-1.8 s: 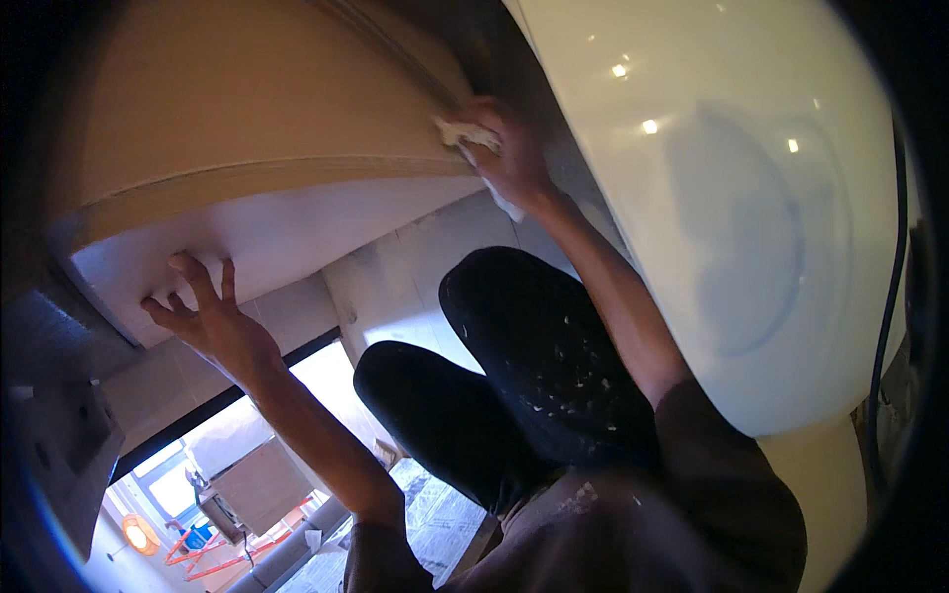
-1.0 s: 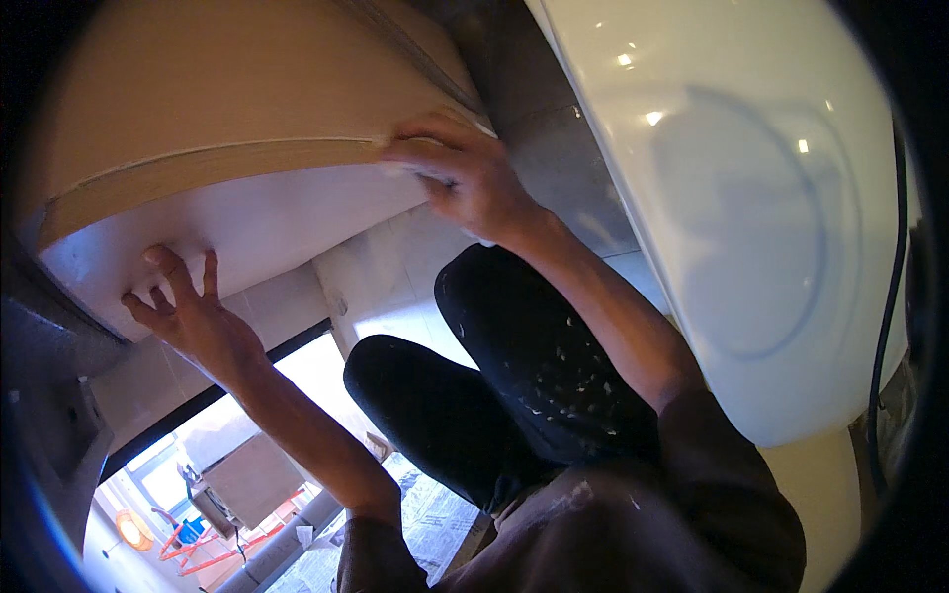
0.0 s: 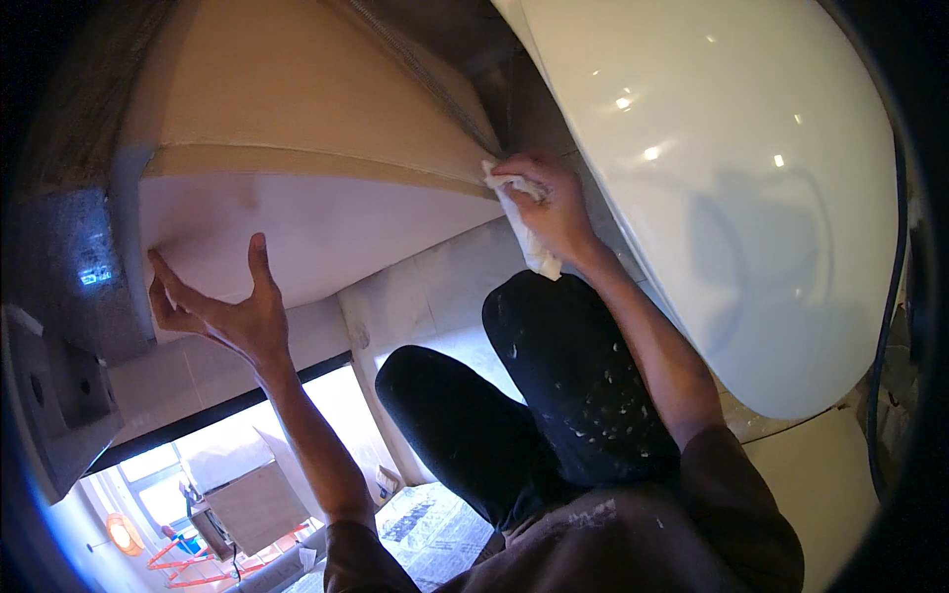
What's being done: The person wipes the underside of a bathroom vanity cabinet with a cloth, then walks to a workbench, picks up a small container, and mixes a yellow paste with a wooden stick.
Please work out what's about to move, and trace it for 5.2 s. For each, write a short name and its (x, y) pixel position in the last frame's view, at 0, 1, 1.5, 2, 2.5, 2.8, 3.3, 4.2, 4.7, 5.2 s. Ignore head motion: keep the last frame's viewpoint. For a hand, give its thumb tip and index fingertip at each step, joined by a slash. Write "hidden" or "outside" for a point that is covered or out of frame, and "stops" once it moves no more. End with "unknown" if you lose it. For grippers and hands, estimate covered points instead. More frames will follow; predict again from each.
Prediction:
white wiping cloth: (520, 216) (489, 210) (479, 203) (475, 196) (449, 180) (449, 180) (459, 188) (478, 176) (489, 163) (497, 165)
left hand: (261, 235)/(157, 246) (239, 218)/(127, 245) (241, 215)/(127, 243) (239, 214)/(122, 240) (237, 213)/(119, 237) (237, 211)/(117, 234) (238, 212)/(114, 234) (218, 213)/(108, 243) (213, 221)/(102, 253) (211, 216)/(102, 245)
right hand: (502, 189)/(494, 171) (467, 204)/(455, 180) (464, 196)/(448, 174) (445, 191)/(430, 165) (429, 186)/(412, 156) (426, 181)/(409, 151) (436, 181)/(422, 157) (474, 175)/(455, 158) (497, 173)/(475, 155) (502, 184)/(491, 166)

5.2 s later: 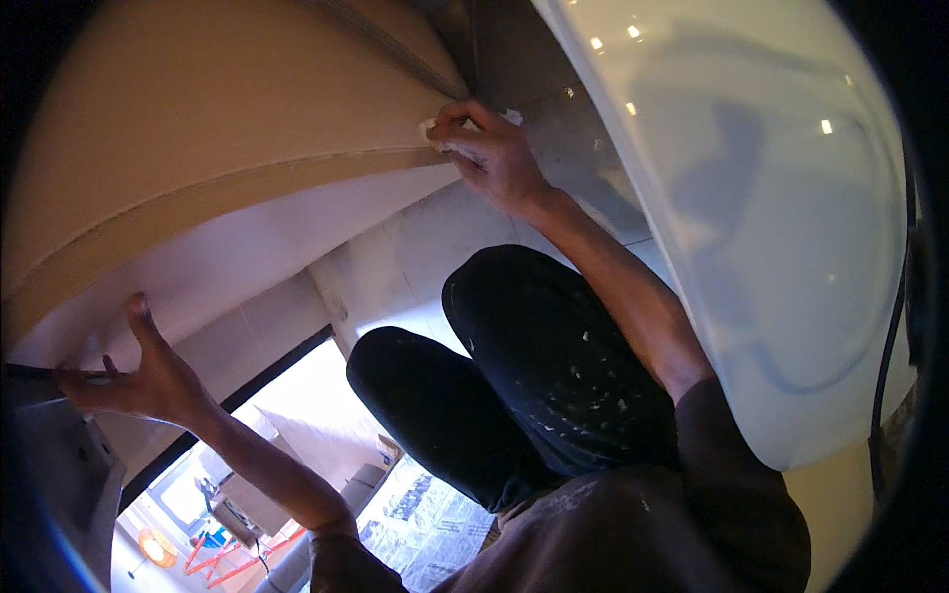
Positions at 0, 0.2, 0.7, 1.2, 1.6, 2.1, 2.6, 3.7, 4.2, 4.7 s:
white wiping cloth: (454, 133) (474, 135) (474, 133) (475, 136) (471, 143) (481, 152) (471, 131) stops
right hand: (462, 154)/(446, 136) (465, 155)/(447, 140) (464, 157)/(448, 140) (466, 152)/(447, 139) (456, 155)/(438, 142) (478, 154)/(459, 136) (464, 141)/(447, 122) (470, 132)/(452, 118) (469, 134)/(451, 119) (467, 130)/(443, 115)

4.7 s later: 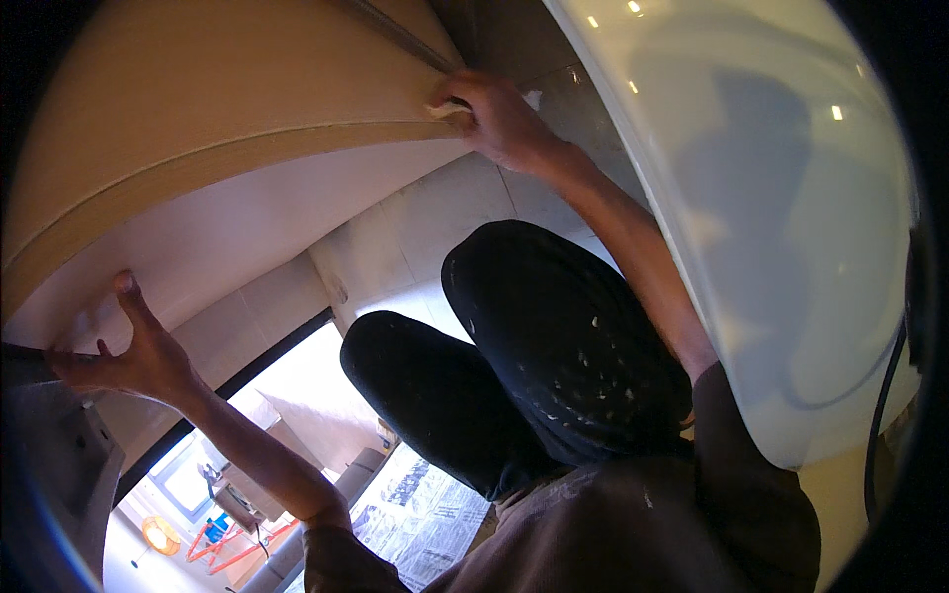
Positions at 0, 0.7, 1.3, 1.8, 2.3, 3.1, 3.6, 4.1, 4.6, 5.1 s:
white wiping cloth: (452, 108) (456, 61) (419, 56) (447, 120) (407, 58) (314, 66) (507, 146) (518, 164) (519, 170) (489, 179)
left hand: (136, 265)/(53, 333) (146, 267)/(61, 339) (158, 266)/(71, 338) (160, 261)/(70, 336) (155, 270)/(69, 338) (176, 264)/(81, 338) (164, 267)/(77, 342) (158, 267)/(72, 338) (159, 269)/(73, 342) (169, 281)/(79, 361)
right hand: (454, 111)/(428, 96) (383, 116)/(355, 106) (338, 130)/(297, 125) (374, 130)/(349, 126) (353, 150)/(304, 138) (209, 187)/(162, 186) (503, 117)/(496, 100) (489, 116)/(498, 111) (482, 115)/(486, 108) (457, 121)/(458, 112)

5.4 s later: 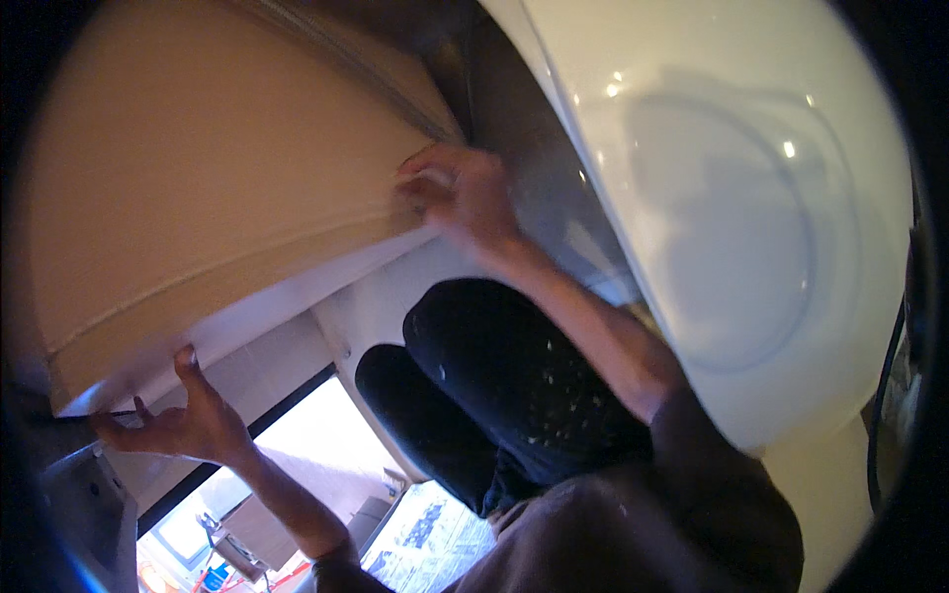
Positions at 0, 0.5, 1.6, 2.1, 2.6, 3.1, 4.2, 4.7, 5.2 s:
white wiping cloth: (432, 178) (441, 170) (445, 356) (483, 370) (502, 222) (503, 224) (466, 243) (400, 238) (416, 208)
left hand: (186, 331)/(96, 397) (193, 320)/(102, 377) (399, 335)/(354, 285) (436, 318)/(456, 311) (229, 316)/(139, 380) (242, 308)/(146, 376) (248, 330)/(166, 391) stops
right hand: (421, 174)/(414, 168) (420, 181)/(409, 167) (391, 241)/(385, 228) (436, 304)/(429, 257) (487, 186)/(491, 175) (478, 185)/(482, 175) (447, 215)/(444, 207) (400, 227)/(389, 215) (378, 215)/(371, 202)

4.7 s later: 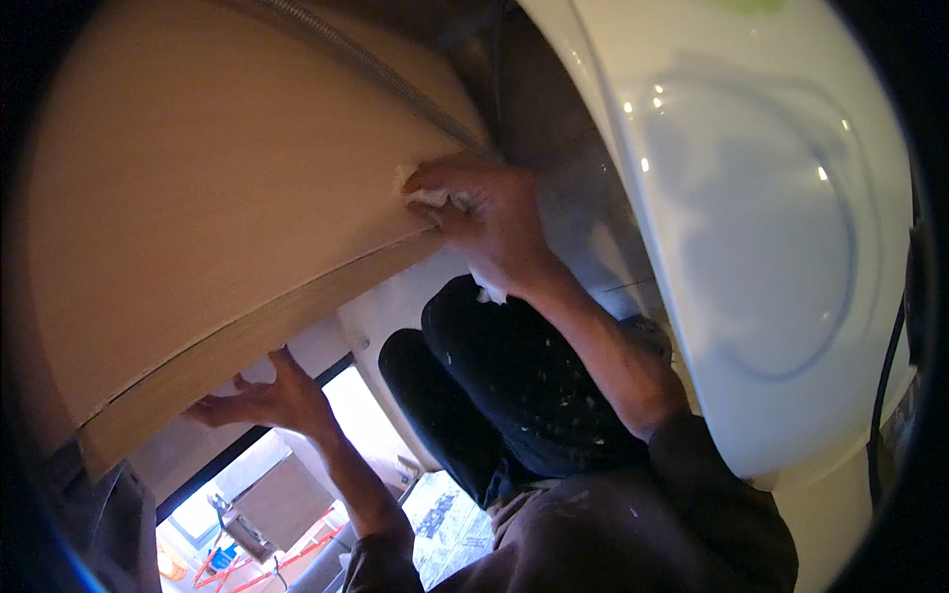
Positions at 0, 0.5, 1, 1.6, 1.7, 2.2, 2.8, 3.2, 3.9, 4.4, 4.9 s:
white wiping cloth: (457, 211) (485, 175) (475, 226) (538, 217) (537, 221) (518, 197) (520, 191) (533, 219) (514, 196) (519, 203) (520, 194)
left hand: (270, 323)/(169, 394) (270, 323)/(166, 397) (262, 331)/(165, 404) (270, 312)/(159, 390) (269, 312)/(159, 390) (267, 314)/(157, 391) (262, 315)/(158, 389) (264, 311)/(158, 386) (261, 309)/(154, 387) (265, 309)/(155, 389) (285, 307)/(163, 388)
right hand: (457, 198)/(445, 183) (439, 181)/(430, 165) (458, 191)/(447, 173) (524, 178)/(528, 166) (525, 184)/(529, 171) (508, 190)/(507, 178) (505, 192)/(501, 179) (525, 188)/(528, 176) (519, 193)/(497, 182) (522, 194)/(501, 185) (530, 192)/(509, 183)

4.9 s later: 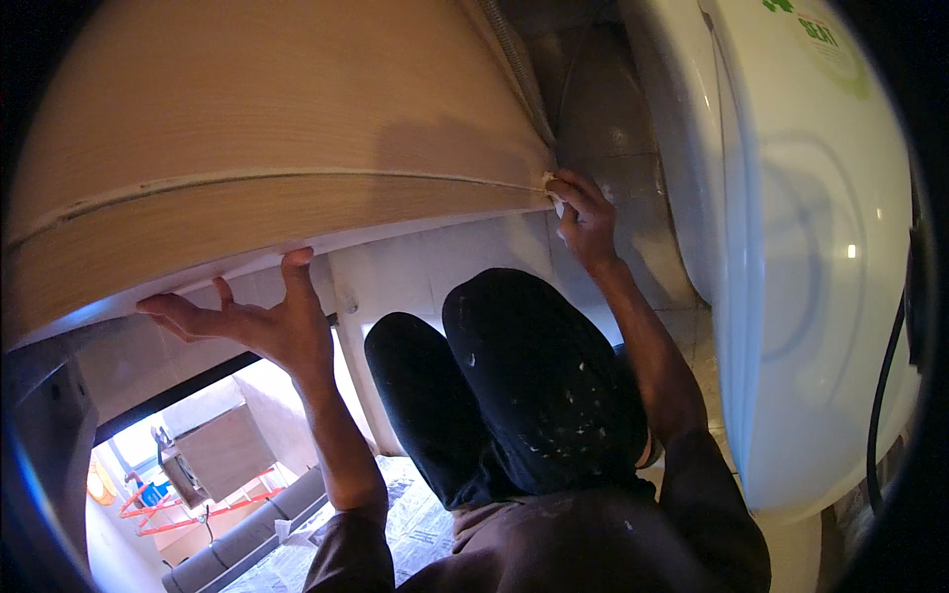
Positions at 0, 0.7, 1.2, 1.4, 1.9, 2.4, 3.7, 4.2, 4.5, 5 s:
white wiping cloth: (558, 199) (571, 167) (545, 207) (556, 203) (544, 203) (546, 207) (504, 201) (511, 229) (496, 210) (496, 211)
left hand: (311, 242)/(149, 297) (308, 231)/(158, 273) (310, 227)/(151, 282) (312, 225)/(150, 278) (311, 223)/(150, 276) (306, 222)/(148, 277) (314, 222)/(148, 276) (310, 223)/(147, 269) (305, 222)/(150, 264) (258, 233)/(129, 283)
right hand: (567, 200)/(551, 185) (550, 153)/(547, 126) (546, 200)/(544, 184) (552, 203)/(548, 189) (549, 202)/(540, 185) (549, 205)/(539, 183) (507, 199)/(491, 166) (499, 205)/(487, 178) (503, 199)/(486, 171) (483, 207)/(466, 181)

